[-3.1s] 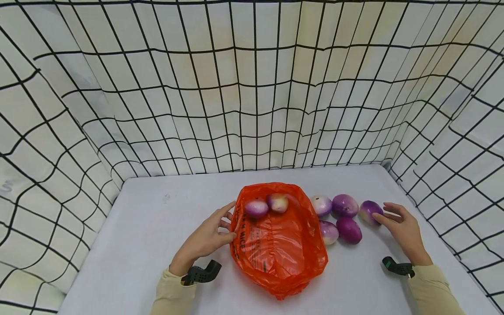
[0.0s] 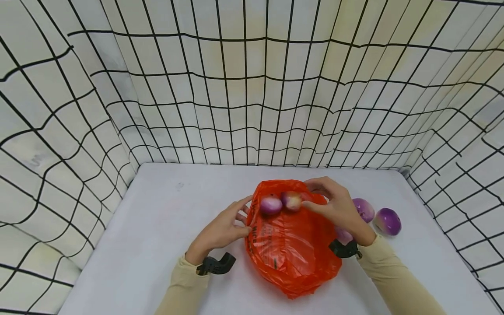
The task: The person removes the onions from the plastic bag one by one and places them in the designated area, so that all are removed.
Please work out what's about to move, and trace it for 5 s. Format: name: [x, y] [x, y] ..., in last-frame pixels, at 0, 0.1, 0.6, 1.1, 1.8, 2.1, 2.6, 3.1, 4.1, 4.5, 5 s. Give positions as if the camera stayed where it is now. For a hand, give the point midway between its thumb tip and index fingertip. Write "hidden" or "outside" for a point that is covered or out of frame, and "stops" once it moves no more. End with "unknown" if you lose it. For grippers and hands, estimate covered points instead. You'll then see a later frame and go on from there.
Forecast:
right hand: [294, 194] [291, 195] [278, 197] [268, 201] [259, 206] [258, 205] [258, 204] [258, 205] [259, 212] [257, 216] [259, 217]

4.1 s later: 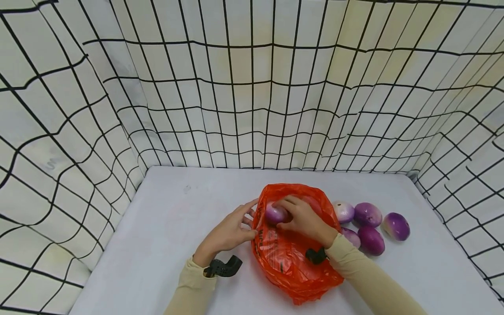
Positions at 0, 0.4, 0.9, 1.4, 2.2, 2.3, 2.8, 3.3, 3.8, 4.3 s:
purple and white onion: [276, 213] [275, 215] [276, 214] [281, 214] [293, 214] [296, 214] [316, 214] [341, 212] [366, 212] [388, 214]
right hand: [265, 215] [263, 219] [265, 221] [271, 221] [284, 223] [287, 222] [306, 222] [330, 219] [354, 214] [378, 216]

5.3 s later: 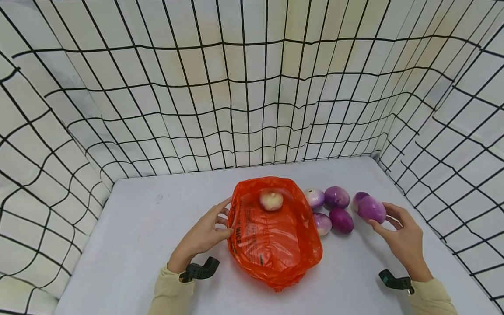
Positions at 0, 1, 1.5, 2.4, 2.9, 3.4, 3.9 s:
purple and white onion: [372, 210] [367, 222] [364, 221] [359, 219] stops
right hand: [365, 212] [361, 223] [358, 220] [356, 205] [331, 195] [308, 191] [291, 192]

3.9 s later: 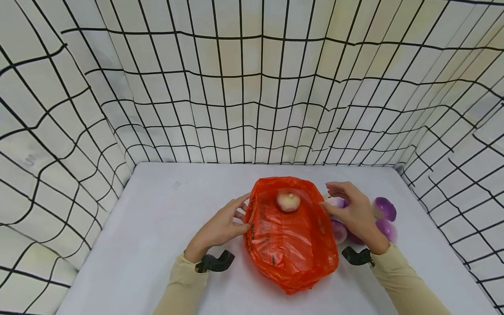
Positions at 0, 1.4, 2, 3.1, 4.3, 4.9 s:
purple onion with a cream top: [288, 200] [288, 200] [286, 200] [284, 203] [281, 208] [281, 209]
right hand: [314, 195] [283, 201] [277, 202] [277, 201] [272, 211] [270, 211]

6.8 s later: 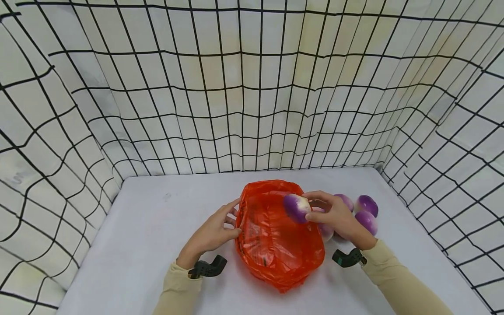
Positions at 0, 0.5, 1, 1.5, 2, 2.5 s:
purple onion with a cream top: [297, 207] [318, 203] [341, 198] [364, 199] [382, 204] [391, 214]
right hand: [294, 207] [315, 202] [338, 197] [360, 199] [378, 204] [385, 213]

